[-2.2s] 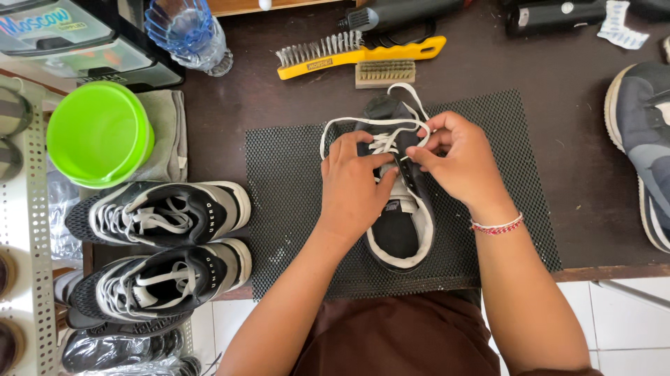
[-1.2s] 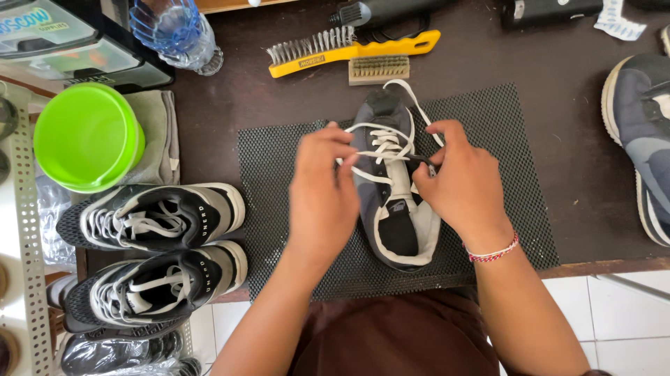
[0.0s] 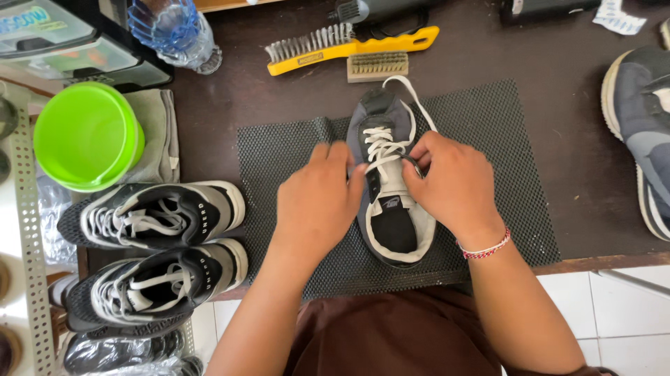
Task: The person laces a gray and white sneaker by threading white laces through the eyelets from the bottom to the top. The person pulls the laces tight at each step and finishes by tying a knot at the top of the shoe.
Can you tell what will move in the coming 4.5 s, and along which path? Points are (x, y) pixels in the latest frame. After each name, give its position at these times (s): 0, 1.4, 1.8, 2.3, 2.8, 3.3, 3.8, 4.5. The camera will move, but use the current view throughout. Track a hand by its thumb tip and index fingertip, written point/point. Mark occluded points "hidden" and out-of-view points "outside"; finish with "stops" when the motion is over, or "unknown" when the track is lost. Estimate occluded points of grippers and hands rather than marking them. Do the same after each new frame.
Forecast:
gray and white sneaker: (389, 176) (381, 179) (382, 177) (384, 181) (381, 179) (383, 167) (383, 172) (373, 174)
white shoelace: (382, 150) (375, 146) (373, 146) (377, 149) (379, 149) (386, 147) (383, 137) (383, 136)
left hand: (362, 169)/(345, 171) (377, 195)/(358, 192) (379, 180)/(372, 167) (386, 191)/(379, 186) (383, 197)/(372, 182) (343, 189)/(339, 162) (385, 167)/(383, 144) (334, 142)/(337, 139)
right hand: (407, 166)/(417, 160) (412, 133)/(414, 126) (407, 139)/(413, 126) (395, 193)/(400, 145) (418, 168)/(430, 125) (429, 162)/(447, 119) (408, 150)/(421, 120) (667, 103)/(661, 111)

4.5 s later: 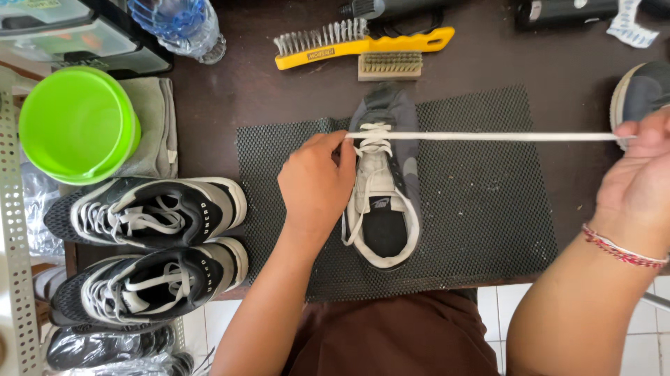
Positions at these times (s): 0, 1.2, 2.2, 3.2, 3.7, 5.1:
white shoelace: (389, 137) (387, 142) (383, 136) (385, 164) (388, 148) (389, 148)
left hand: (346, 143)/(348, 140) (363, 102)/(351, 86) (385, 173)/(384, 160) (256, 193)/(254, 178) (393, 187)/(389, 156) (384, 183)/(377, 173)
right hand: outside (472, 144)/(467, 156) (400, 162)/(399, 141) (430, 174)/(438, 136) (417, 178)/(422, 146) (418, 176)/(428, 161)

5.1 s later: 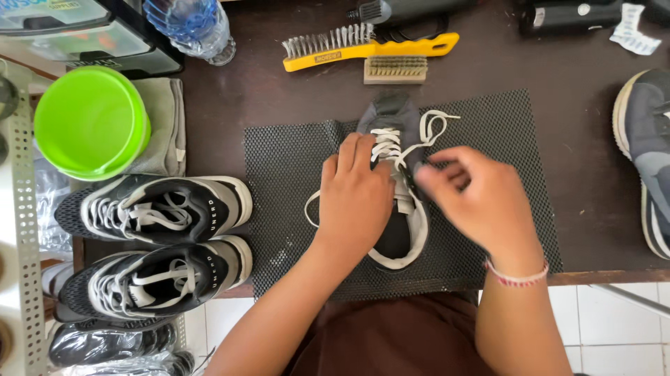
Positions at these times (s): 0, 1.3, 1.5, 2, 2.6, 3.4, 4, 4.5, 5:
gray and white sneaker: (395, 181) (406, 169) (408, 169) (408, 178) (409, 173) stops
white shoelace: (394, 148) (412, 152) (409, 149) (400, 156) (405, 147) (404, 138) (399, 129) stops
left hand: (388, 183)/(382, 173) (357, 172)/(358, 199) (390, 189)/(381, 185) (390, 220)/(382, 187) (329, 193)/(334, 181) (328, 228)/(339, 221) (383, 149)/(379, 142) (378, 150)/(376, 147) (387, 154)/(383, 153)
right hand: (422, 175)/(433, 162) (442, 173)/(450, 171) (428, 175)/(433, 148) (404, 176)/(405, 175) (448, 130)/(446, 131) (444, 112)/(443, 119) (409, 171)/(408, 163) (400, 169)/(397, 158) (396, 168)/(395, 157)

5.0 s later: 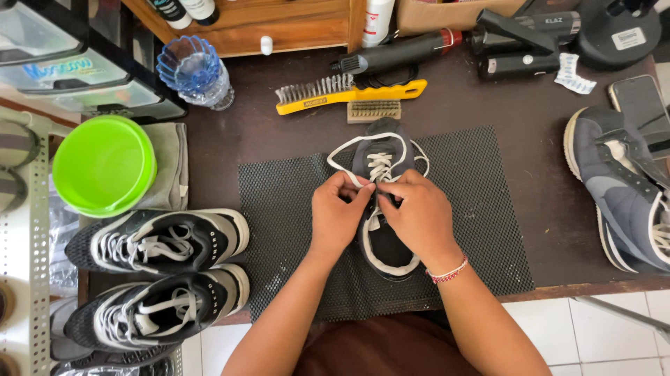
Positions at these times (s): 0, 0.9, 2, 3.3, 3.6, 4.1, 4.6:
left hand: (370, 186)/(366, 185) (355, 200)/(355, 188) (343, 188)/(349, 194) (372, 172)/(372, 169) (370, 170)/(369, 169) (384, 210)/(381, 194) (391, 201)/(388, 192)
right hand: (379, 198)/(377, 188) (459, 156)/(457, 159) (420, 165)/(416, 161) (454, 192)/(455, 194) (521, 189)/(518, 195) (414, 202)/(421, 172) (417, 189)/(421, 149)

